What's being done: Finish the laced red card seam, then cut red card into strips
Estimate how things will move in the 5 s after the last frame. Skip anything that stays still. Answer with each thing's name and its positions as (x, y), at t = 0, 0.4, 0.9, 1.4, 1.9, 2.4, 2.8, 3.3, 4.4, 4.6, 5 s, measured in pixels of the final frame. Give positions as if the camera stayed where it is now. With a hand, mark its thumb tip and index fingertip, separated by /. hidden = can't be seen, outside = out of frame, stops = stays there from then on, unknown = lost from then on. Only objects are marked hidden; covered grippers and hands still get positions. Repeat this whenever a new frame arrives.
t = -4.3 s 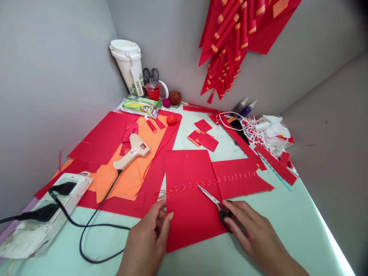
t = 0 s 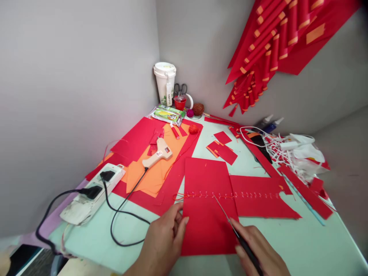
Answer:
black-handled scissors: (236, 231) (220, 219) (218, 216) (218, 216) (214, 217) (218, 221) (228, 220) (224, 216) (236, 219) stops
right hand: (235, 246)/(228, 218) (233, 237)/(218, 212) (232, 236)/(217, 211) (233, 236)/(217, 213) (229, 236)/(213, 214) (234, 241)/(217, 218) (238, 239)/(226, 214) (237, 237)/(223, 213) (243, 237)/(233, 212) (245, 236)/(236, 211) (245, 236)/(236, 211)

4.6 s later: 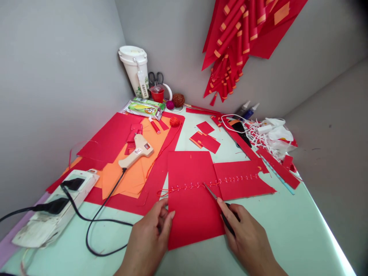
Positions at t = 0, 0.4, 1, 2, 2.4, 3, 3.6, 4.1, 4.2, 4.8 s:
black-handled scissors: (220, 205) (219, 205) (224, 204) (234, 192) (238, 192) (246, 191) (226, 138) (221, 143) stops
left hand: (171, 212)/(170, 204) (172, 212)/(169, 203) (172, 211)/(170, 203) (171, 211)/(168, 203) (171, 212)/(168, 203) (171, 212)/(167, 202) (165, 208)/(160, 196) (164, 212)/(161, 198) (164, 212)/(161, 199) (165, 213)/(161, 203)
right hand: (229, 220)/(220, 199) (229, 219)/(220, 198) (233, 218)/(224, 197) (240, 196)/(234, 188) (247, 193)/(244, 198) (256, 196)/(249, 198) (233, 143)/(225, 138) (230, 180)/(225, 173) (226, 188)/(221, 181) (221, 190)/(217, 184)

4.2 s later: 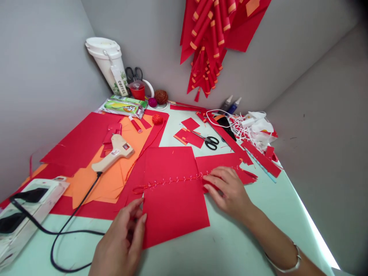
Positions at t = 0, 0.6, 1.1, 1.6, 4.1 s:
right hand: (209, 184)/(204, 178) (205, 188)/(201, 182) (204, 186)/(199, 176) (204, 185)/(199, 175) (183, 175)/(182, 169)

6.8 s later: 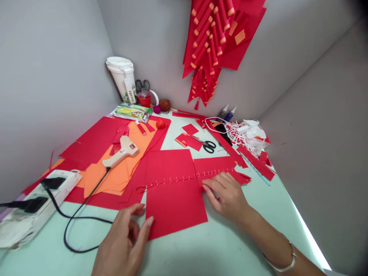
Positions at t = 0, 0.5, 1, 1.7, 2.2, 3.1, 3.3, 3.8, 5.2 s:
left hand: (152, 219)/(142, 210) (151, 202)/(148, 206) unknown
right hand: (208, 186)/(203, 184) (205, 181)/(200, 176) (204, 180)/(199, 175) (201, 184)/(199, 177) (201, 185)/(199, 180) (203, 184)/(200, 180) (203, 183)/(200, 179) (204, 181)/(200, 175) (203, 181)/(198, 175)

